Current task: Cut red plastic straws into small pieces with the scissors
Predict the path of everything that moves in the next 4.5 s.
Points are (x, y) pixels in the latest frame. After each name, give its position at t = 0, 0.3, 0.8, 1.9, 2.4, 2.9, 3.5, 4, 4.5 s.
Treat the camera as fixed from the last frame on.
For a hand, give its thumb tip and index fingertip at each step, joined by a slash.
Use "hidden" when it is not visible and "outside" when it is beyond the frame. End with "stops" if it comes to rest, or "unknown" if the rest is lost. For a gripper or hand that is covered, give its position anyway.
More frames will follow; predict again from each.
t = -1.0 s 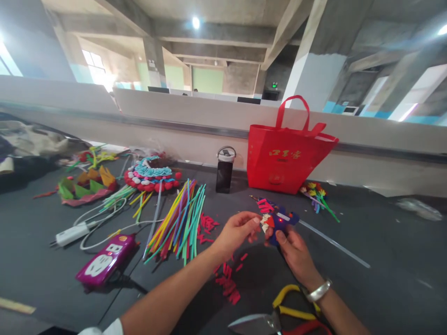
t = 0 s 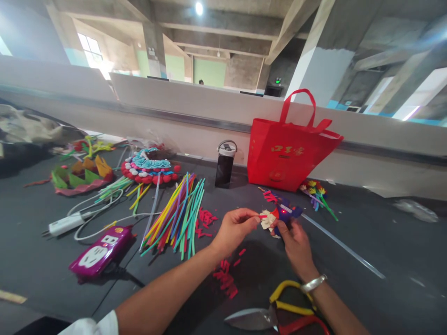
blue hot glue gun: (285, 213) (283, 216) (277, 219) (255, 234) (261, 228) (260, 224) (262, 223) (263, 222) (265, 220)
small red straw piece: (261, 217) (254, 221) (239, 231) hidden hidden hidden hidden hidden hidden
left hand: (262, 219)/(262, 222) (251, 223)/(256, 223) (236, 228)/(241, 229) (234, 219)/(233, 226) (231, 222)/(230, 227) (232, 225)/(232, 228) (234, 227)/(234, 232) (232, 224)/(234, 230) (247, 230)/(248, 215)
right hand: (279, 221)/(276, 223) (277, 224)/(273, 223) (272, 231)/(270, 227) (262, 243)/(258, 230) (260, 240)/(260, 238) (260, 238)/(259, 237) (261, 235)/(260, 234) (261, 235)/(260, 233) (267, 229)/(258, 235)

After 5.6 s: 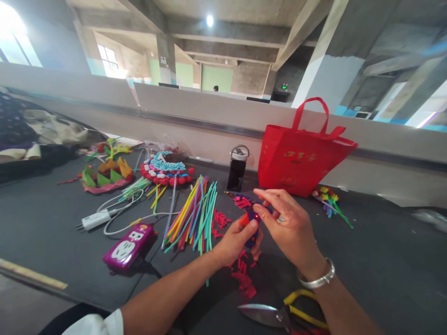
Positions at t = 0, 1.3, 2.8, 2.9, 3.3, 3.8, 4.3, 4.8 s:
blue hot glue gun: (250, 216) (254, 216) (256, 221) (259, 220) (251, 215) (252, 215) (257, 219) (259, 219)
small red straw piece: hidden hidden hidden (271, 200) (265, 224) hidden hidden hidden
left hand: (257, 223)/(259, 228) (267, 232)/(265, 245) (259, 225)/(266, 237) (260, 225)/(267, 237) (254, 219)/(259, 232) (254, 220)/(258, 231) (263, 229)/(263, 235) (263, 230)/(265, 238)
right hand: (259, 206)/(253, 191) (257, 212)/(258, 216) (267, 202)/(266, 204) (274, 198)/(271, 201) (264, 220)/(265, 226) (263, 223)/(259, 230) (260, 207)/(256, 205) (263, 206)/(262, 208)

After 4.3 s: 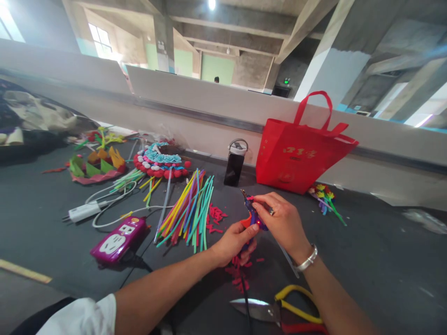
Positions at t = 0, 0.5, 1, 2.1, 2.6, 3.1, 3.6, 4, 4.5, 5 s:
small red straw piece: hidden hidden hidden hidden (285, 203) hidden hidden hidden hidden (242, 228)
left hand: (258, 226)/(259, 232) (259, 227)/(260, 235) (256, 223)/(260, 234) (251, 219)/(255, 236) (255, 224)/(262, 236) (248, 217)/(255, 230) (258, 226)/(260, 236) (263, 232)/(263, 239) (262, 232)/(264, 245) unknown
right hand: (257, 204)/(252, 201) (259, 203)/(258, 205) (270, 202)/(268, 206) (268, 209)/(267, 212) (284, 197)/(284, 202) (262, 238)/(267, 240) (256, 203)/(263, 207) (258, 203)/(263, 213) (263, 207)/(264, 217) (245, 244)/(237, 235)

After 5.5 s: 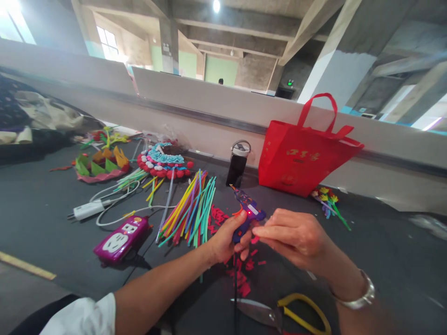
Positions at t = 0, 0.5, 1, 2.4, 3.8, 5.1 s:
blue hot glue gun: (249, 210) (246, 209) (246, 209) (301, 224) (297, 228) (298, 232)
left hand: (244, 212)/(255, 228) (242, 209)/(257, 222) (240, 209)/(252, 218) (250, 222)/(254, 223) (237, 209)/(240, 209) (241, 222)/(246, 220)
right hand: (265, 241)/(253, 237) (261, 238)/(258, 241) (250, 251)/(259, 260) (307, 233)/(301, 237) (299, 238)/(303, 246) (293, 308)/(278, 292)

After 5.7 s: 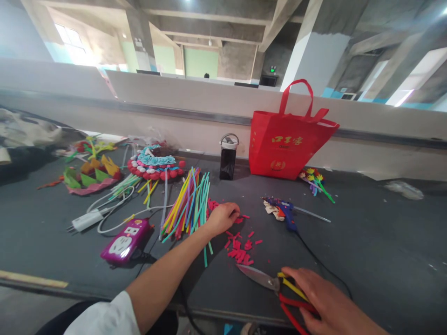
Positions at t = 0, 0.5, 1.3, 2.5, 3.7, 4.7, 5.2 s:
scissors with red and yellow handles: (277, 284) (313, 256) (263, 203) (261, 206) (249, 208) (249, 210) (259, 204)
left hand: (237, 214)/(240, 216) (235, 220)/(239, 221) (242, 207)/(242, 194) (245, 206)/(245, 206) (239, 203)/(236, 203) stops
right hand: (314, 311)/(280, 275) (323, 287)/(303, 256) (252, 210)/(257, 196) (253, 208)/(252, 200) (248, 217)/(248, 203) (249, 215)/(248, 203) (253, 210)/(256, 199)

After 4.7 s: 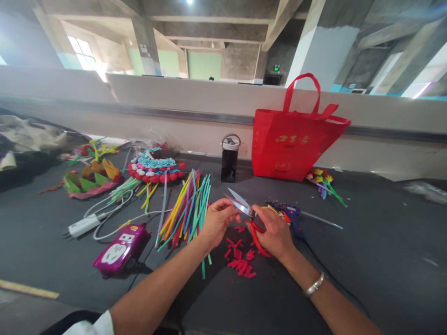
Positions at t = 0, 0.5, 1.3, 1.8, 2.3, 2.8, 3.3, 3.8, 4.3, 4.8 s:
scissors with red and yellow handles: (251, 215) (262, 209) (259, 212) (261, 211) (253, 217) stops
small red straw piece: (235, 211) (238, 205) (249, 222) (251, 221) (236, 207) (236, 208) (237, 208) (237, 208) (235, 207) (238, 204)
left hand: (239, 208)/(234, 208) (239, 209)/(237, 206) (250, 224)/(250, 223) (248, 224)/(250, 225) (239, 208)/(238, 208) stops
right hand: (251, 222)/(250, 208) (256, 216)/(259, 204) (254, 221)/(255, 206) (257, 219)/(259, 205) (255, 227)/(252, 208) stops

